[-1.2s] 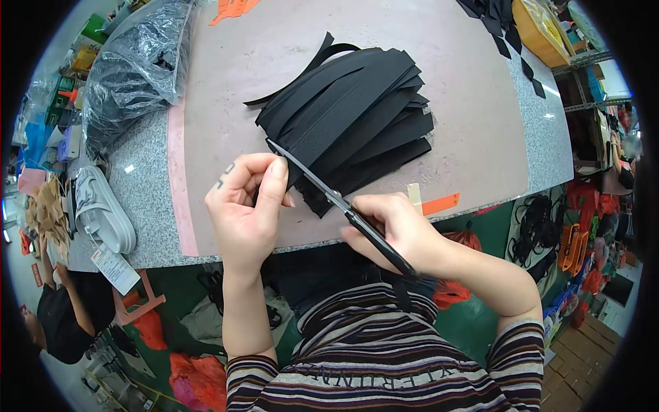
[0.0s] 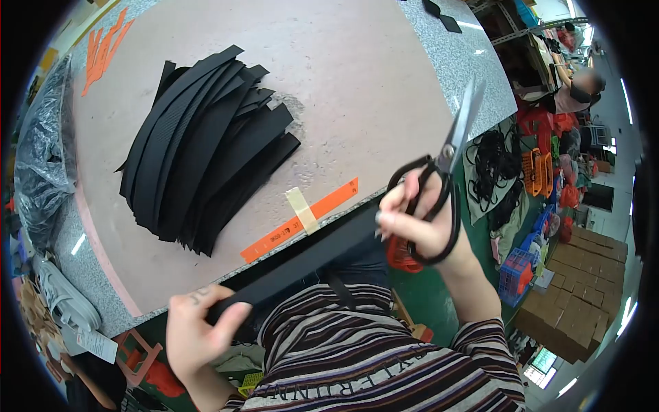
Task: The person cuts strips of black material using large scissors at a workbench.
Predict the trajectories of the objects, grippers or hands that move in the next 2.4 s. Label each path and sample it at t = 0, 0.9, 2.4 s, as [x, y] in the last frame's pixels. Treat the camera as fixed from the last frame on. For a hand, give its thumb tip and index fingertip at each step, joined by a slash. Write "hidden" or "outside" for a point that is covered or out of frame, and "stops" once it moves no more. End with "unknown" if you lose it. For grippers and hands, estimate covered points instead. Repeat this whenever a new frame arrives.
large black-handled scissors: [443, 167] [375, 155] [265, 238]
long black elastic strip: [304, 257] [292, 231] [217, 300]
left hand: [245, 307]/[234, 302] [235, 262]/[230, 266] [210, 290]/[210, 276]
right hand: [384, 216]/[410, 194] [361, 188]/[378, 174] [226, 310]/[234, 278]

